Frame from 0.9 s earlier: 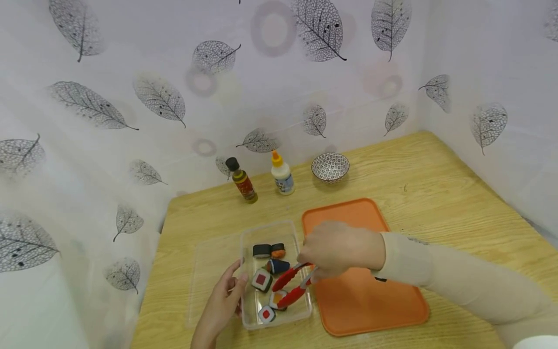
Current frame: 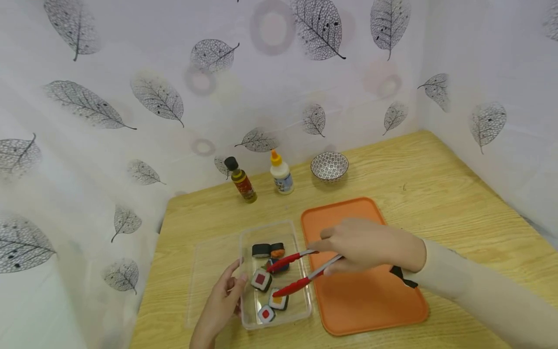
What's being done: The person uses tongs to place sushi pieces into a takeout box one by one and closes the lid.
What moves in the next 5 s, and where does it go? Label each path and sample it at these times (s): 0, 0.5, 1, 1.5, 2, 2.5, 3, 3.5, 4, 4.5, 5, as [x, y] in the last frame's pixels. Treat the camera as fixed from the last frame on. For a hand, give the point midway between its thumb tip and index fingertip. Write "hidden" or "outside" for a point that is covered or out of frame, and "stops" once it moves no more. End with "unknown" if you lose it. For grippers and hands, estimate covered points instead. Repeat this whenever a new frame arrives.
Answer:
red-tipped metal tongs: [316, 263] [355, 254] [403, 230] [450, 229] [470, 236] [463, 241] [464, 245] [466, 245] [453, 243] stops
left hand: [244, 266] [244, 267] [245, 267] [244, 267] [245, 267] [244, 267] [244, 267] [244, 267] [225, 265] [192, 262] [188, 265]
right hand: [317, 264] [353, 255] [402, 237] [451, 244] [468, 238] [463, 242] [468, 244] [467, 249] [430, 221] [269, 233] [198, 260]

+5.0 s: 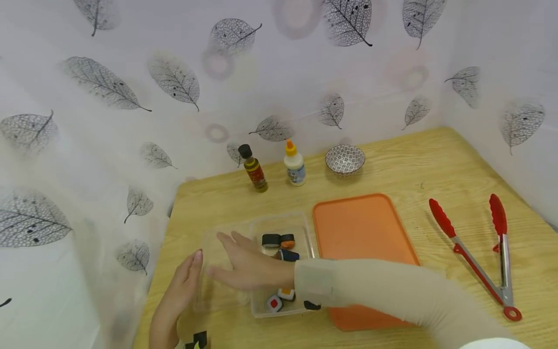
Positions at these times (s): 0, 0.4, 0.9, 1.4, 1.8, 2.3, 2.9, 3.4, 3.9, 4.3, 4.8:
clear plastic lid: [226, 268] [225, 266] [226, 265] [214, 258] [201, 227] [220, 208] [270, 230] [282, 248] [286, 258] stops
left hand: [199, 252] [199, 252] [199, 254] [181, 252] [161, 238] [183, 229] [238, 238] [271, 260] [276, 271] [273, 275] [259, 257]
right hand: [211, 248] [217, 237] [222, 238] [216, 223] [225, 196] [249, 182] [283, 208] [286, 253] [290, 265] [292, 276] [293, 245]

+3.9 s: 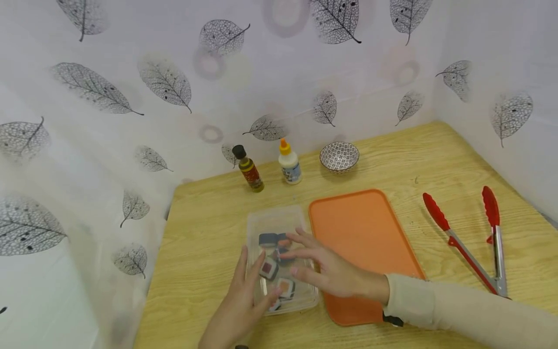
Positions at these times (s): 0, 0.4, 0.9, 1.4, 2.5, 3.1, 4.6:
left hand: [271, 269] [268, 274] [254, 256] [264, 214] [263, 218] [281, 259] [272, 269]
right hand: [284, 264] [286, 275] [287, 244] [276, 204] [270, 218] [279, 270] [288, 276]

